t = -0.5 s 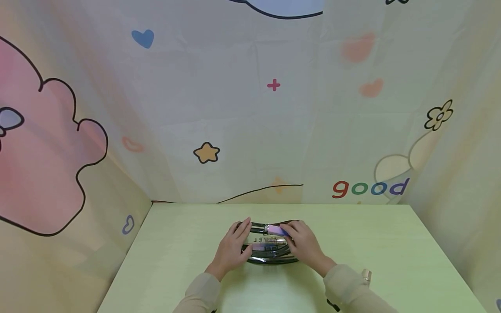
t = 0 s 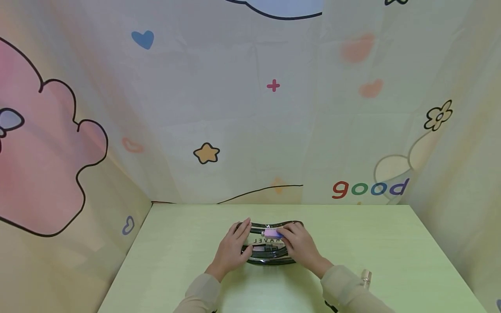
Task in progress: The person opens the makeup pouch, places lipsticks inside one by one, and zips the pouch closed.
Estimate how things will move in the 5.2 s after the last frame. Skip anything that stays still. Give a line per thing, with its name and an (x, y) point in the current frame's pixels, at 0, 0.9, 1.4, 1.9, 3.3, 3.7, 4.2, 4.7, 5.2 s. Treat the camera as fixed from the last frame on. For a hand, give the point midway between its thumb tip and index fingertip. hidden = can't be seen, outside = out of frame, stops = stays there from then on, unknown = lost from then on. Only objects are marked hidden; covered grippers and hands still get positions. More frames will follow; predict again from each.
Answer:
pink and purple lipstick: (273, 233) (276, 240) (278, 243) (279, 243) hidden hidden hidden hidden hidden
right hand: (280, 229) (280, 234) (280, 235) (281, 235) (284, 235) (285, 235) (297, 233) (312, 235) (320, 239)

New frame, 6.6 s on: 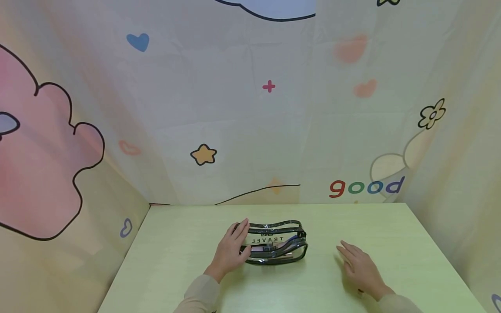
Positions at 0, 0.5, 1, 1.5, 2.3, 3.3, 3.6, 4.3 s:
rose gold lipstick with clear cap: hidden hidden hidden hidden (358, 278) (358, 271) (357, 269) (351, 262)
right hand: (337, 247) (343, 255) (346, 262) (349, 267) (357, 269) (359, 267) (358, 266) (353, 259)

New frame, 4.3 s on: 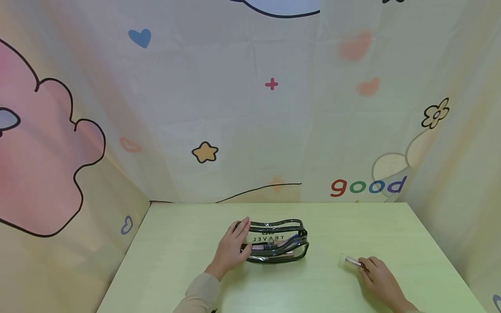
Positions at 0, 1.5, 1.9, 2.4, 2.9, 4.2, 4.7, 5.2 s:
rose gold lipstick with clear cap: (352, 261) (322, 237) (313, 232) (300, 229) (286, 230) (271, 236) (275, 240) (276, 241)
right hand: (354, 259) (327, 234) (317, 229) (306, 226) (293, 226) (279, 231) stops

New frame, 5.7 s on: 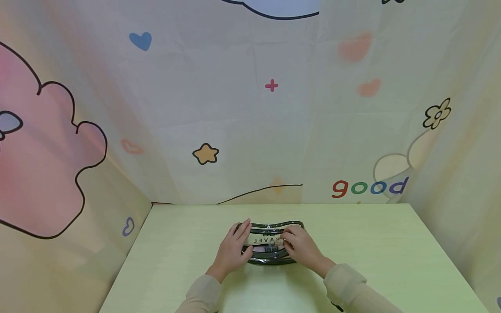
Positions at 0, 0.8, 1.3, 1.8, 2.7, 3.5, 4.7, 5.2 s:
right hand: (283, 235) (283, 235) (286, 235) (290, 230) (299, 226) (306, 227) (307, 234) (307, 235)

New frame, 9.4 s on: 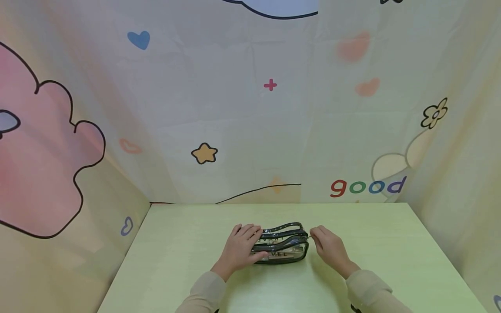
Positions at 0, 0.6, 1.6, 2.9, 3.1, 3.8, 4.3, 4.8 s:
right hand: (310, 230) (309, 228) (304, 226) (291, 226) (292, 227) (285, 228) (280, 230) (276, 231)

